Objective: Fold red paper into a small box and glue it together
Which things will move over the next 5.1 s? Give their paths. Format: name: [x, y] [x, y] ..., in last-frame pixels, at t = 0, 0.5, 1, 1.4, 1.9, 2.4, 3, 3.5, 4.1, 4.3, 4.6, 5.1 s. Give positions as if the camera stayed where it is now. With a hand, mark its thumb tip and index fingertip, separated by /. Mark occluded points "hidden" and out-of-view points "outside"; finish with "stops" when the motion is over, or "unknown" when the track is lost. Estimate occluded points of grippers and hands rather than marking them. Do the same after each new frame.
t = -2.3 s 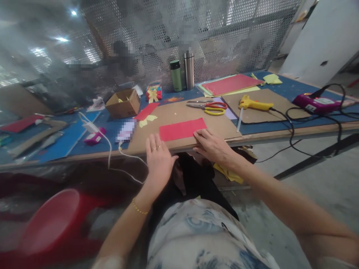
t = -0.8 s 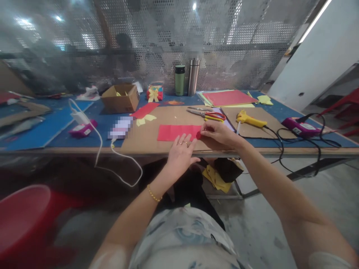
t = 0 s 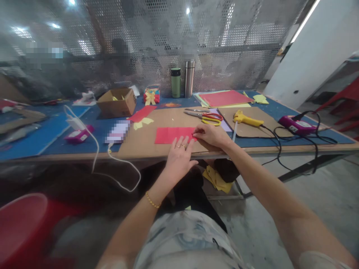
right hand: [194, 134]/[194, 136] [194, 135]/[193, 135] [194, 134]/[193, 135] [194, 133]/[195, 135] [193, 133]/[194, 135] [193, 133]/[193, 135] [193, 134]/[193, 135] [197, 134]/[194, 134] [199, 134]/[204, 137] [198, 135]/[204, 137] [202, 134]/[207, 135] [197, 134]/[202, 135]

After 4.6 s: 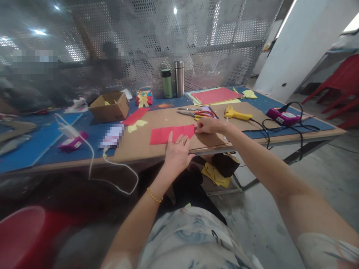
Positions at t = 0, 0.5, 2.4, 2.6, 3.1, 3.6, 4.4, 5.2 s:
right hand: [195, 132]/[201, 133] [191, 132]/[196, 133] [186, 135]/[195, 137] [185, 136]/[194, 138] [185, 135]/[195, 137] [184, 135]/[194, 137] [190, 131]/[193, 131] [180, 142]/[185, 142]

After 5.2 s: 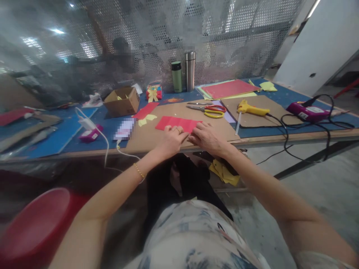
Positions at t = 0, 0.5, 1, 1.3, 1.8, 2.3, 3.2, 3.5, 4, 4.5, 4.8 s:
folded red paper strip: [179, 124] [182, 127] [189, 127] stops
left hand: [184, 136]/[187, 135] [168, 137]/[168, 134] [183, 150]/[177, 137] [186, 147]/[183, 132] [203, 135]/[204, 134] stops
right hand: [188, 136]/[193, 137] [193, 136]/[198, 137] [202, 138]/[206, 138] [202, 139]/[205, 137] [208, 128]/[207, 133] [205, 130]/[204, 130] [206, 127]/[211, 127] [205, 131]/[211, 128] [208, 126]/[211, 127] [205, 132]/[211, 128] [205, 130]/[212, 128]

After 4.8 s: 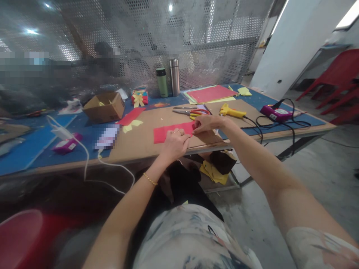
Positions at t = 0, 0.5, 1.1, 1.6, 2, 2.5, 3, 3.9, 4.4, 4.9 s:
left hand: [188, 138]/[190, 138] [189, 138]/[189, 137] [182, 144]/[182, 139] [160, 144]/[161, 146] [159, 142]/[160, 147] [163, 146]/[161, 149] [167, 151]/[169, 153] [169, 140]/[168, 144] stops
right hand: [192, 134]/[198, 132] [198, 128]/[196, 130] [182, 139]/[185, 142] [177, 152]/[182, 138] [178, 149]/[183, 139] [166, 157]/[169, 148] [177, 152]/[174, 150] [180, 155]/[173, 151] [179, 154]/[171, 149] [178, 154]/[170, 149]

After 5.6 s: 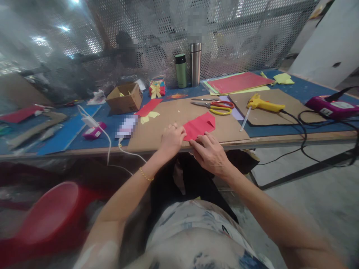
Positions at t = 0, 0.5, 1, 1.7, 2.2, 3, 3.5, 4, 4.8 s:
left hand: [183, 133]/[184, 136] [189, 145]/[186, 138] [187, 149]/[187, 136] [186, 150]/[186, 137] [181, 138]/[181, 136] [185, 138]/[180, 135] [182, 138]/[178, 135] [177, 135]/[173, 133] [173, 138]/[170, 135]
right hand: [194, 148]/[186, 143] [194, 149]/[187, 143] [194, 149]/[187, 143] [192, 147]/[190, 144] [186, 149]/[186, 137] stops

